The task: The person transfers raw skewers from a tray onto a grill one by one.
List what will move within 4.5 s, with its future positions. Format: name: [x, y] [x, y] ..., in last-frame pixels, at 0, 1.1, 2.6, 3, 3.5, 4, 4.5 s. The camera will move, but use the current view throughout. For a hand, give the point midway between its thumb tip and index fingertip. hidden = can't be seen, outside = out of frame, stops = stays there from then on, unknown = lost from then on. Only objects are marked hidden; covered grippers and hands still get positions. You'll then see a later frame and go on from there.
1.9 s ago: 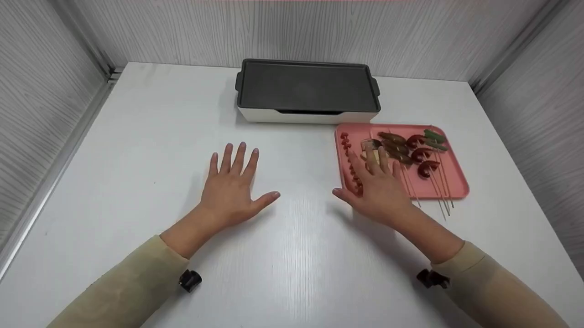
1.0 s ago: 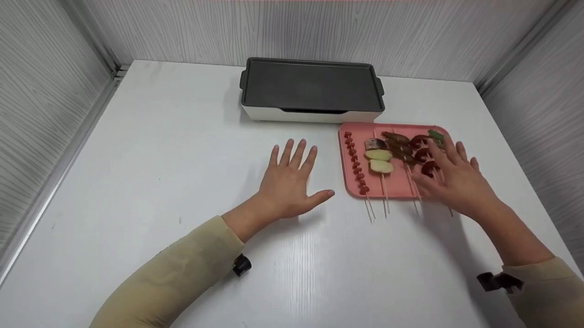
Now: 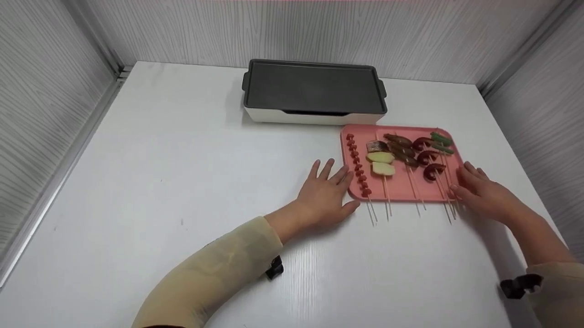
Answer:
pink plastic tray: [406, 164] [382, 165] [323, 163] [315, 162] stops
green vegetable skewer: [443, 149] [423, 152] [367, 149] [358, 148] stops
dark red octopus tentacle skewer: [429, 159] [407, 162] [350, 159] [342, 157] [338, 156] stops
brown meat skewer: [402, 152] [381, 153] [324, 150] [316, 149] stops
small red sausage skewer: [358, 166] [334, 165] [274, 164] [265, 163] stops
left hand: [351, 183] [322, 182] [260, 181] [252, 180] [247, 179] [251, 177] [253, 175]
right hand: [451, 172] [430, 178] [376, 179] [368, 178] unknown

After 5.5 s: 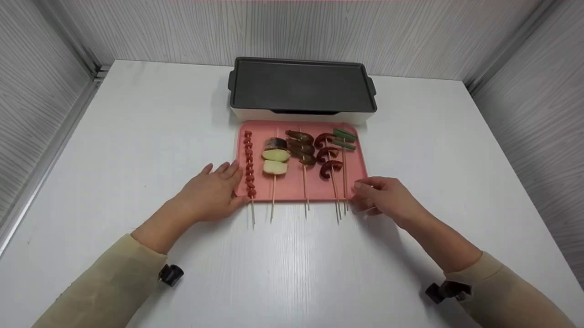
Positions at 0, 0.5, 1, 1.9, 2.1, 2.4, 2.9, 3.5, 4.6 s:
green vegetable skewer: [344, 146] [344, 146] [344, 145] [355, 122] [358, 100] [362, 78] [358, 81] [353, 82] [354, 84]
right hand: [351, 180] [343, 187] [341, 190] [360, 181] [362, 159] [361, 128] [358, 117] [356, 118] [354, 176]

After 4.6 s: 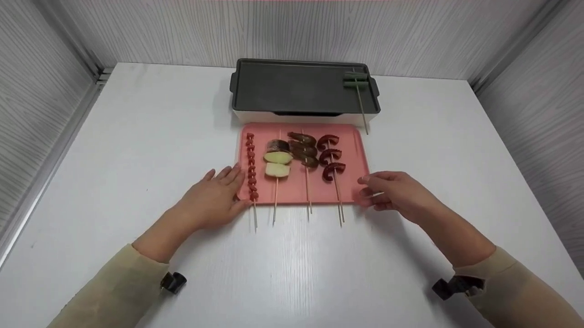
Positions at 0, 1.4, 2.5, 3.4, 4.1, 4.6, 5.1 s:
dark red octopus tentacle skewer: [331, 158] [331, 158] [335, 147] [335, 84] [326, 79] [327, 84] [327, 84]
right hand: [357, 178] [334, 211] [344, 204] [338, 151] [328, 126] stops

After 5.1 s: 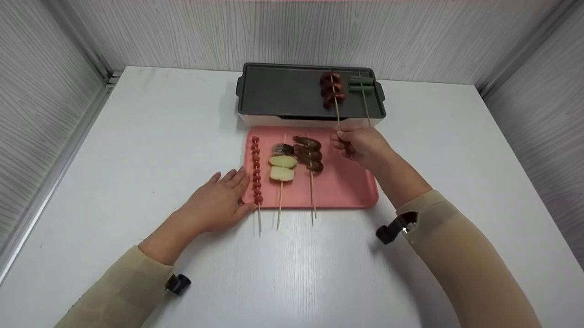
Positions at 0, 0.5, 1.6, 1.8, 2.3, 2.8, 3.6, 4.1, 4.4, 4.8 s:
right hand: [331, 129] [333, 133] [334, 195] [329, 205] [316, 211] [308, 211] [306, 209] [306, 207] [308, 206] [310, 205]

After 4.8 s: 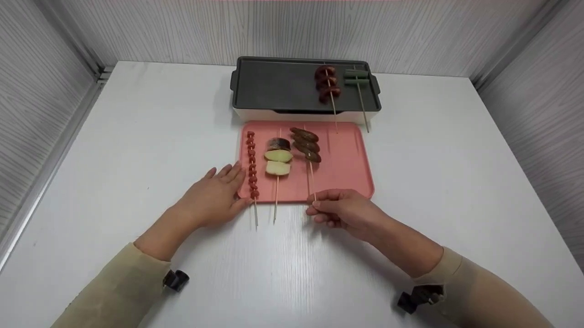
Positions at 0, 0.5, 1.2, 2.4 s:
brown meat skewer: [307, 146] [305, 147] [311, 130] [297, 74]
right hand: [307, 198] [310, 205] [319, 196] [294, 124]

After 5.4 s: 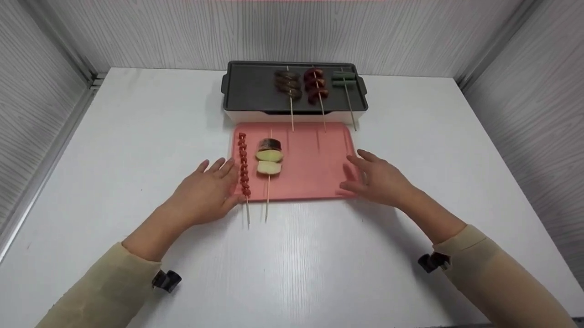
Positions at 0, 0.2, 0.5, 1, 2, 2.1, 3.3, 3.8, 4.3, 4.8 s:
small red sausage skewer: [244, 165] [244, 165] [244, 165] [244, 165] [244, 163] [244, 163] [236, 86] [238, 83] [235, 84] [233, 84]
left hand: [237, 177] [229, 172] [221, 173] [230, 196] [246, 208] [246, 207] [235, 135] [235, 123] [236, 117] [233, 115]

